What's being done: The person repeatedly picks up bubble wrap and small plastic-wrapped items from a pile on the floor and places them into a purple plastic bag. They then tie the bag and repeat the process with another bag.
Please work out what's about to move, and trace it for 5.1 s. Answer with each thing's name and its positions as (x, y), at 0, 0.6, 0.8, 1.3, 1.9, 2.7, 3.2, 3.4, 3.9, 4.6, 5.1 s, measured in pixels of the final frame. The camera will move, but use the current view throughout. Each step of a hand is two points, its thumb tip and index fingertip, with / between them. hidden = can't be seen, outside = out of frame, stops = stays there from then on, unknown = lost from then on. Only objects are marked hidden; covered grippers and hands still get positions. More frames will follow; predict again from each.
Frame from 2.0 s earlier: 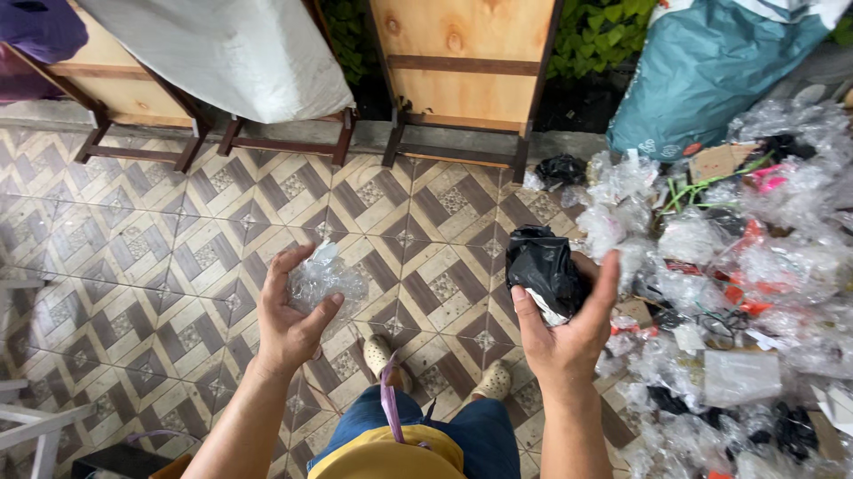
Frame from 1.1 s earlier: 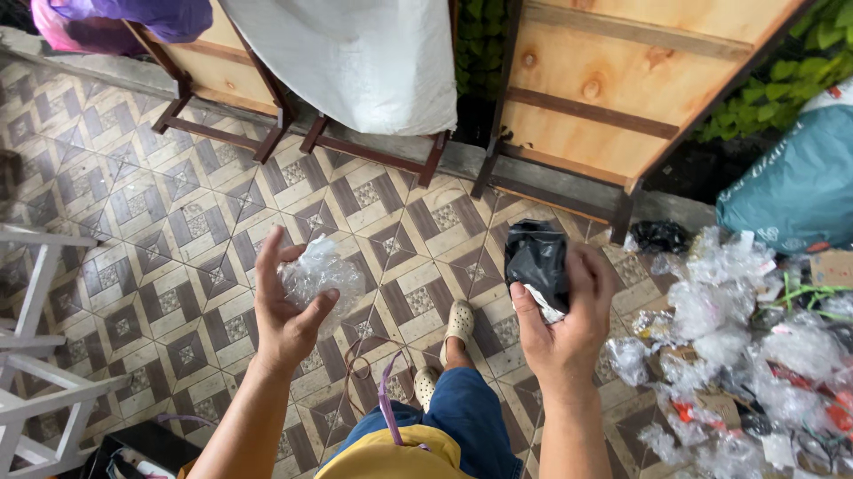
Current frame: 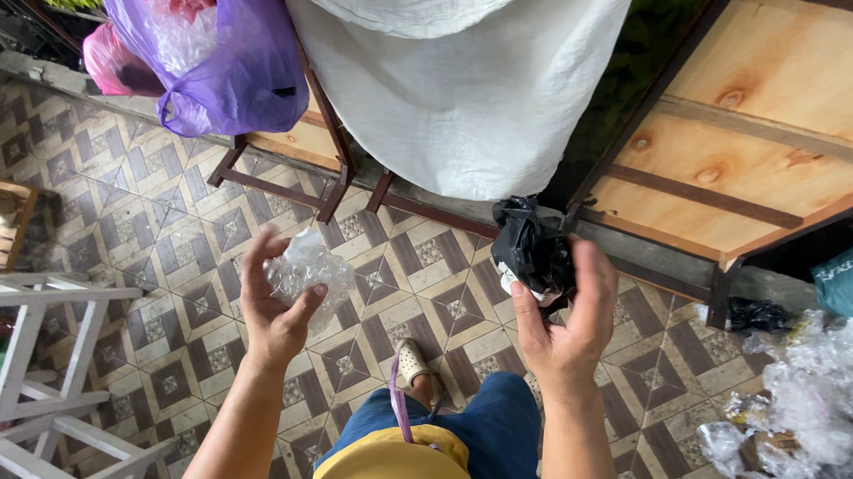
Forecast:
crumpled clear plastic wrap with white label: (309, 274) (224, 185) (195, 155) (108, 77) outside hidden hidden hidden hidden hidden hidden
crumpled black plastic wad: (533, 253) (400, 109) (361, 86) (294, 56) (264, 68) (205, 26) outside outside outside stops
purple plastic bag: (213, 64) (213, 64) (213, 64) (213, 64) (213, 64) (213, 64) (284, 119) (255, 112) (248, 114) (210, 103) (201, 87)
left hand: (321, 291)/(261, 233) (239, 200)/(176, 143) (207, 164)/(149, 117) (127, 97)/(63, 49) outside outside (52, 8)/outside (33, 9)/(24, 5) (46, 26)/(39, 25) (151, 84)/(141, 13) (169, 62)/outside
right hand: (516, 279)/(583, 241) (403, 155)/(476, 98) (376, 141)/(387, 81) (308, 103)/(327, 61) (275, 115)/(296, 75) (220, 82)/(237, 37) outside (78, 12)/outside (91, 21)/outside (171, 20)/outside (225, 59)/(248, 56)

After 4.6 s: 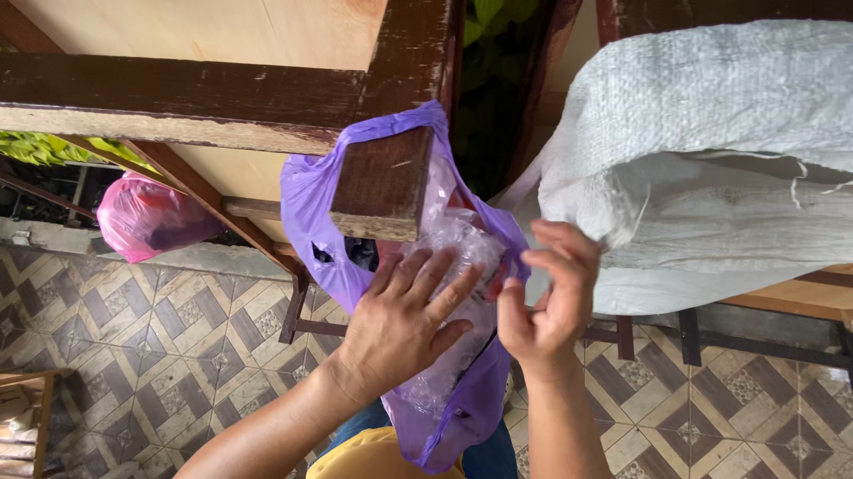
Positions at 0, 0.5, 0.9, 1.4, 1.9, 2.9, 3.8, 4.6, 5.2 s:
purple plastic bag: (413, 286) (410, 272) (395, 271) (377, 263) (412, 245) (412, 245) (412, 245) hidden hidden
left hand: (467, 328)/(478, 268) (465, 293)/(471, 231) (438, 242)/(444, 225) (433, 250)/(435, 237) (407, 324)/(419, 288) outside/(659, 463) outside outside outside
right hand: (499, 262)/(517, 239) (494, 264)/(515, 256) (483, 273)/(486, 273) (465, 278)/(476, 279) (521, 313)/(544, 298) outside outside outside outside

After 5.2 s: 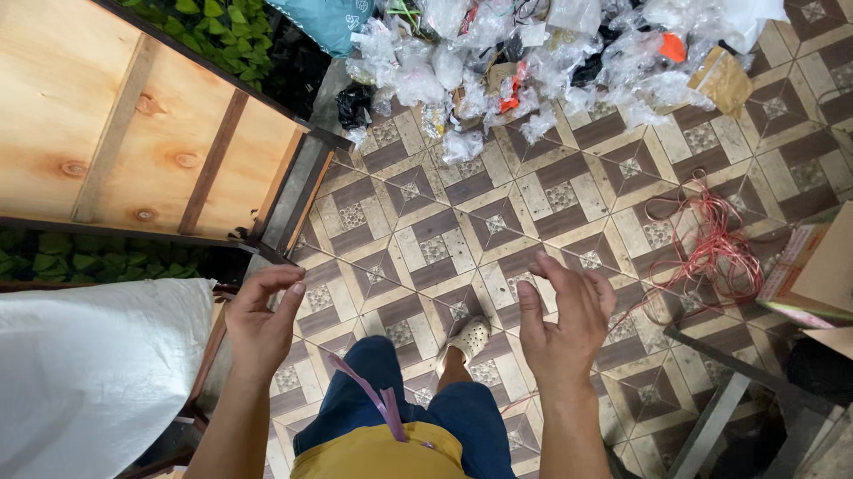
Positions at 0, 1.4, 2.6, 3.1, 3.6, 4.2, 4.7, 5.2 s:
crumpled clear bubble wrap piece: (538, 125) (538, 125) (538, 125) (538, 125) (538, 125) (538, 125) (519, 183) (508, 139)
left hand: (302, 288)/(296, 277) (399, 76)/(394, 66) (425, 161)/(423, 157) (433, 173)/(431, 169) (455, 168)/(438, 161) (467, 165)/(461, 167) (456, 169)/(451, 167) (455, 160)/(446, 150)
right hand: (520, 281)/(530, 266) outside (481, 149)/(477, 135) (479, 193)/(475, 174) (476, 168)/(471, 166) (513, 160)/(515, 159) (523, 197)/(532, 179) (510, 156)/(508, 142)

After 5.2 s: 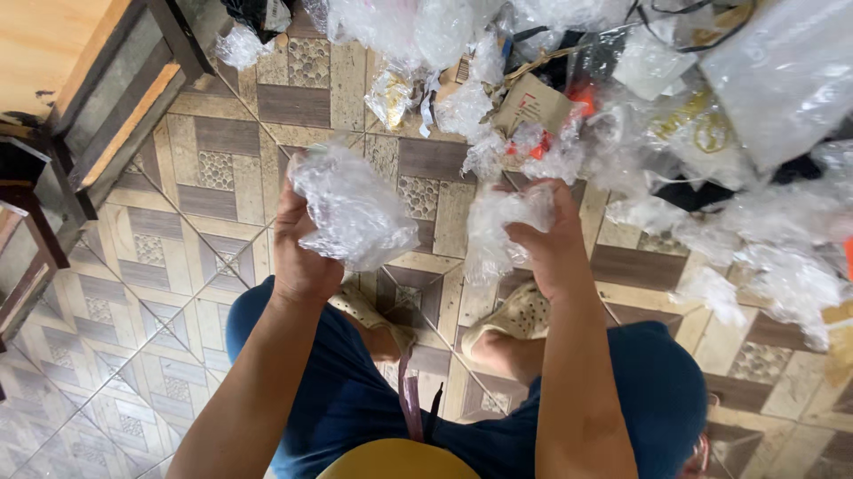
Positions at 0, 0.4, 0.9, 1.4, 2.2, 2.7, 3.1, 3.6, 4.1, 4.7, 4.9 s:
crumpled whitish bubble wrap piece: (349, 209) outside hidden hidden hidden hidden hidden hidden hidden hidden hidden
crumpled clear bubble wrap piece: (507, 226) outside hidden hidden hidden hidden hidden hidden hidden hidden hidden
left hand: (331, 204)/(317, 157) (226, 451)/(297, 322) unknown
right hand: (501, 237)/(519, 185) outside/(385, 334) unknown

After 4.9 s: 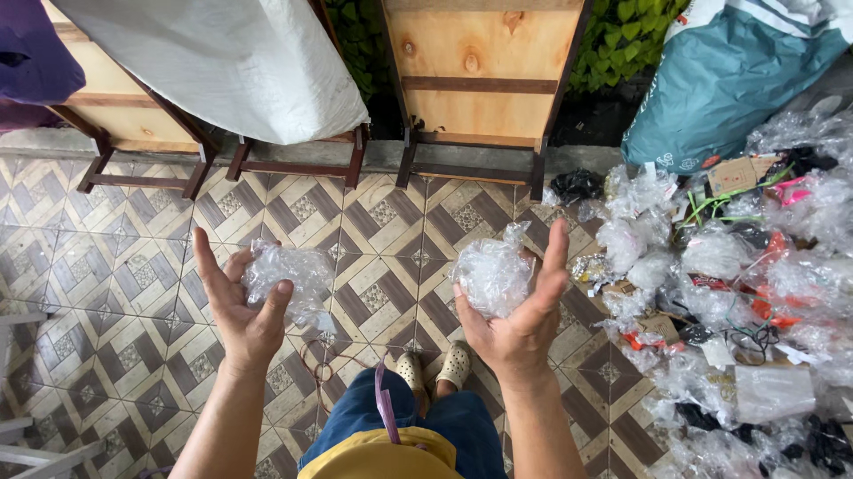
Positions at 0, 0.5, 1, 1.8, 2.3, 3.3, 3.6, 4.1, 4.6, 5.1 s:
crumpled whitish bubble wrap piece: (289, 281) (248, 265) (110, 220) (2, 174) outside outside outside outside outside hidden
crumpled clear bubble wrap piece: (494, 274) (422, 232) (242, 179) (85, 84) outside outside outside outside outside outside
left hand: (289, 284)/(207, 236) (253, 263)/(201, 223) (104, 220)/(50, 179) (10, 175)/outside outside outside outside outside outside outside
right hand: (461, 281)/(552, 263) (403, 247)/(448, 196) (244, 203)/(234, 141) (101, 114)/(62, 29) (9, 57)/outside outside outside outside outside outside

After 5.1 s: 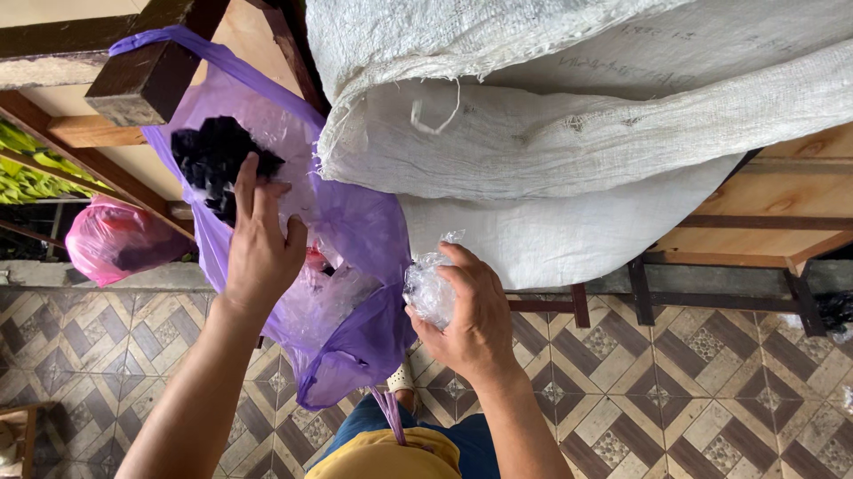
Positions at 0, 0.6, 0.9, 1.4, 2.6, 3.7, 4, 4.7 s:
crumpled black plastic wad: (217, 161) (217, 161) (217, 161) (217, 161) (191, 278) (442, 297) hidden hidden
purple plastic bag: (300, 233) (299, 254) (336, 255) (355, 260) (288, 298) (492, 321) (476, 341) (475, 367)
crumpled clear bubble wrap piece: (431, 289) (262, 259) (246, 203) (326, 270) hidden hidden hidden hidden
left hand: (300, 219)/(287, 178) (242, 278)/(229, 274) (225, 285)/(222, 304) (258, 324)/(246, 340) (123, 250)/(133, 261) (418, 298)/(414, 287) (454, 354)/(463, 347) (485, 347)/(499, 335)
right hand: (408, 304)/(439, 267) (250, 303)/(291, 246) (232, 241)/(205, 199) (268, 298)/(267, 280) (437, 462)/(418, 408) (590, 406)/(619, 386) (521, 352)/(565, 329) (472, 348)/(475, 352)

